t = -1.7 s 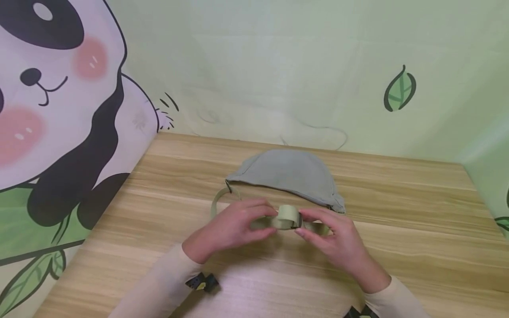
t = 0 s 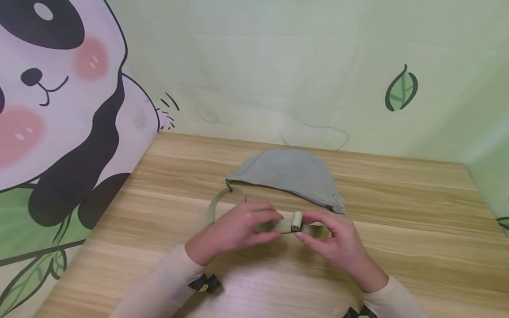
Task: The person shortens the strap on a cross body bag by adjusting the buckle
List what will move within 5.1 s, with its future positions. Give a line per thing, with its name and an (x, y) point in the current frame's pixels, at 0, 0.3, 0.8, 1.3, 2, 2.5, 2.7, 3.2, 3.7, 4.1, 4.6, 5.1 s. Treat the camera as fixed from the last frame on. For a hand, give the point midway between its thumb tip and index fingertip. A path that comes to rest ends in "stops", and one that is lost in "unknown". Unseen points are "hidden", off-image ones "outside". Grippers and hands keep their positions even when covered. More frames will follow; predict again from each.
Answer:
left hand: (276, 223) (266, 222) (256, 216) (263, 217) (283, 222) (275, 217) (276, 218) (281, 219) (280, 221) stops

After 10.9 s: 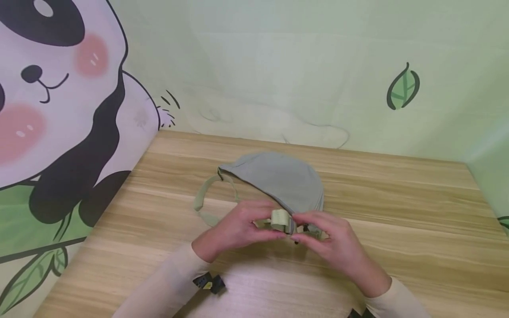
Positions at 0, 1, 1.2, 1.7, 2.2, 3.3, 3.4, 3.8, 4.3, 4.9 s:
left hand: (280, 226) (281, 223) (279, 222) (278, 222) (280, 222) (281, 226) (280, 225) (273, 221) (261, 220) (245, 218)
right hand: (285, 223) (285, 228) (285, 231) (289, 226) (291, 225) (291, 223) (291, 224) (293, 224) (299, 226) (305, 226)

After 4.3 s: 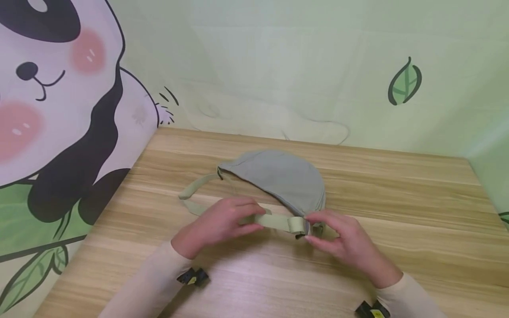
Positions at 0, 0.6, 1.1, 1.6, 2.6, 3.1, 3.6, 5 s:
left hand: (261, 217) (245, 215) (234, 213) (235, 213) (288, 225) (283, 221) (281, 220) (285, 227)

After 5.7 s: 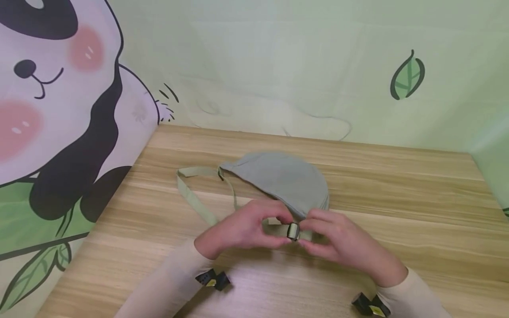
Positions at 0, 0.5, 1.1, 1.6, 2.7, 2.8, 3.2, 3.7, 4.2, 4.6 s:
left hand: (287, 229) (284, 224) (282, 219) (284, 220) (286, 223) (286, 222) (284, 218) stops
right hand: (291, 230) (292, 224) (294, 220) (294, 222) (290, 221) (291, 222) (294, 219) (298, 220) (291, 219) (292, 218)

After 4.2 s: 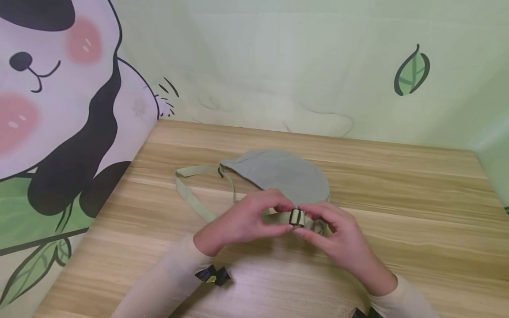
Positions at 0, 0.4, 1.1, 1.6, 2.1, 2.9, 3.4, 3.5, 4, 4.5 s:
grey-green crossbody bag with strap: (282, 176) (282, 176) (284, 178) (285, 180) (285, 180) (284, 180) (287, 177) (291, 176) (297, 176) (299, 174)
left hand: (287, 217) (286, 214) (281, 221) (280, 224) (282, 231) (271, 215) (267, 218) (268, 221) (264, 223) (249, 217)
right hand: (292, 216) (293, 215) (298, 222) (297, 223) (292, 236) (297, 226) (306, 220) (312, 217) (307, 236) (326, 236)

